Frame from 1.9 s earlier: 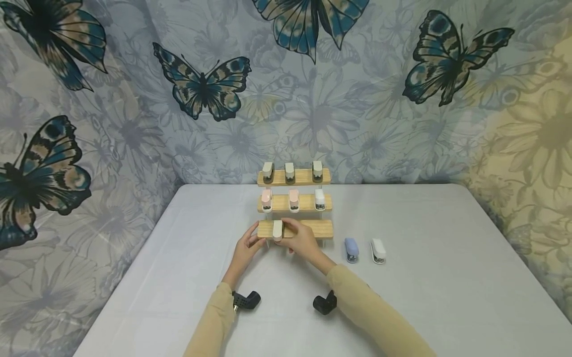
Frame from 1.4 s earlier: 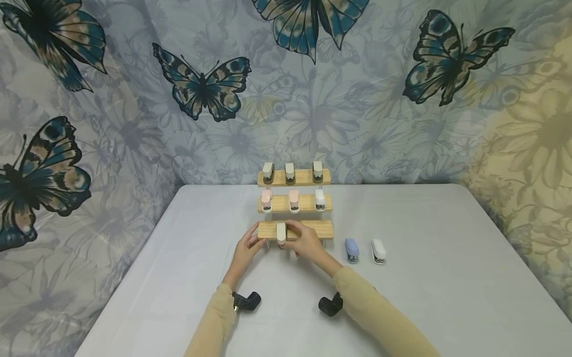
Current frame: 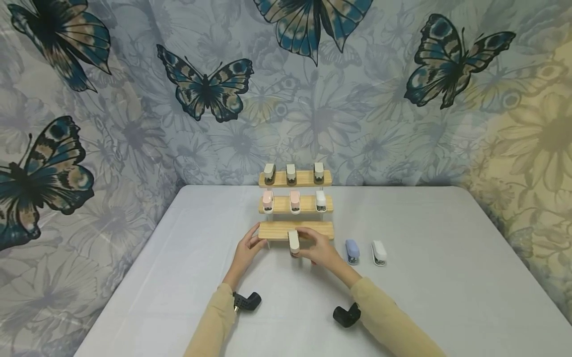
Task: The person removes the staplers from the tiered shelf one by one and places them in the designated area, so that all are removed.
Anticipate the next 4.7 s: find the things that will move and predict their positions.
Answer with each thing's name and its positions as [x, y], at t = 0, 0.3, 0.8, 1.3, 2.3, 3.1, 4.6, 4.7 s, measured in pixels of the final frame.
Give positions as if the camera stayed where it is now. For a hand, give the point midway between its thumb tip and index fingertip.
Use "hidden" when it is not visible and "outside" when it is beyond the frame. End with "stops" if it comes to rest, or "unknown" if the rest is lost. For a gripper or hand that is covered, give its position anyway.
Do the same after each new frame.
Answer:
cream and olive stapler: [294, 241] [298, 243] [305, 244] [312, 243] [325, 240] [338, 237] [395, 240] [398, 240]
right hand: [302, 242] [307, 243] [313, 243] [320, 243] [333, 240] [346, 237] [406, 240] [409, 240]

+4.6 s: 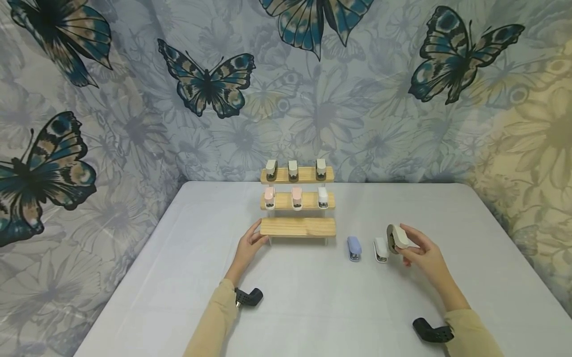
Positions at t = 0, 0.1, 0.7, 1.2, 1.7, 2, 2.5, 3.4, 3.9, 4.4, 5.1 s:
cream and olive stapler: [398, 238] [401, 238] [410, 247] [409, 254] [407, 252] stops
right hand: [408, 238] [412, 238] [420, 244] [418, 252] [416, 252] [415, 251] [416, 249] [418, 249] [428, 239] [405, 229] [362, 208]

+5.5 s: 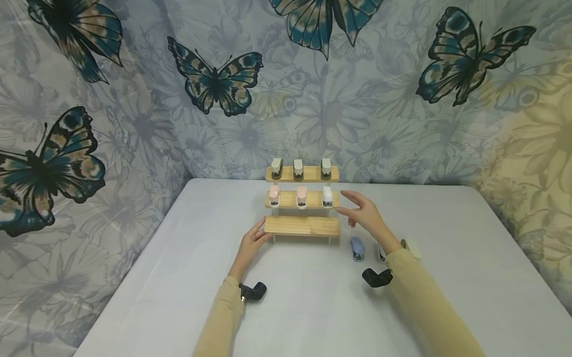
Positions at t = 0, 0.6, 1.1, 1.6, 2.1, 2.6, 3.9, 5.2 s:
white mini stapler: [327, 196] [327, 196] [327, 197] [327, 196] [328, 196] [324, 199] [329, 200] [355, 214]
right hand: [348, 199] [341, 199] [338, 195] [337, 195] [336, 198] [334, 199] [337, 198] [361, 212]

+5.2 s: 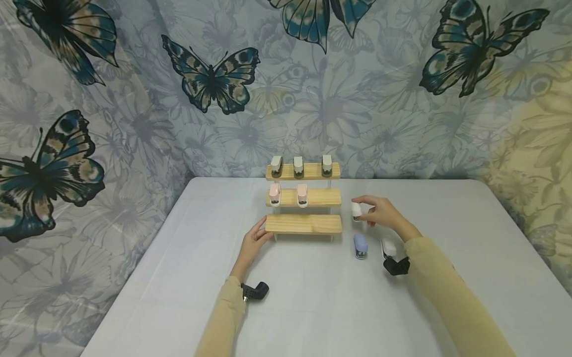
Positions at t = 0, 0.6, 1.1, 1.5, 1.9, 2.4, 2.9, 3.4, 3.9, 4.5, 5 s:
right hand: [363, 210] [363, 215] [363, 219] [363, 220] [363, 219] [363, 218] [361, 218] [361, 204] [337, 196] [320, 195] [310, 196]

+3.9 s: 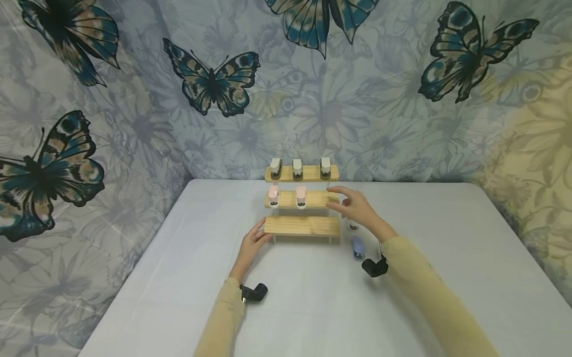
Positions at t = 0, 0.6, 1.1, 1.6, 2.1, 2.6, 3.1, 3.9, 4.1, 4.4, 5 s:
pink mini stapler: [300, 196] [300, 196] [300, 196] [300, 196] [301, 197] [301, 196] [301, 197] [303, 200] [304, 201] [306, 202] [312, 207]
right hand: [336, 197] [318, 196] [309, 197] [310, 195] [310, 195] [310, 194] [311, 195] [312, 198] [313, 199] [313, 200] [319, 206]

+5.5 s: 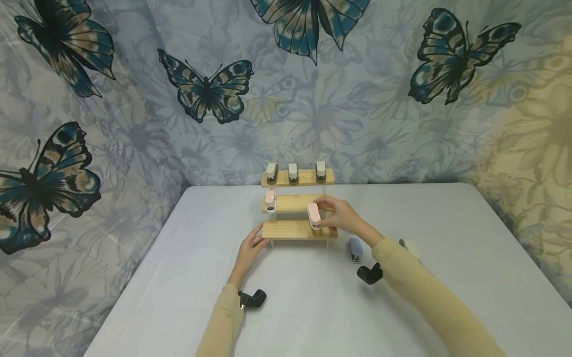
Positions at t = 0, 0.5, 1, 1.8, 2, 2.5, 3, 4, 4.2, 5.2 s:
pink mini stapler: [314, 215] [330, 215] [340, 215] [357, 215] [360, 216] [369, 217] [370, 218] [375, 222] stops
right hand: [322, 214] [338, 215] [347, 212] [363, 214] [366, 214] [377, 215] [378, 215] [382, 220] [383, 221] [384, 216]

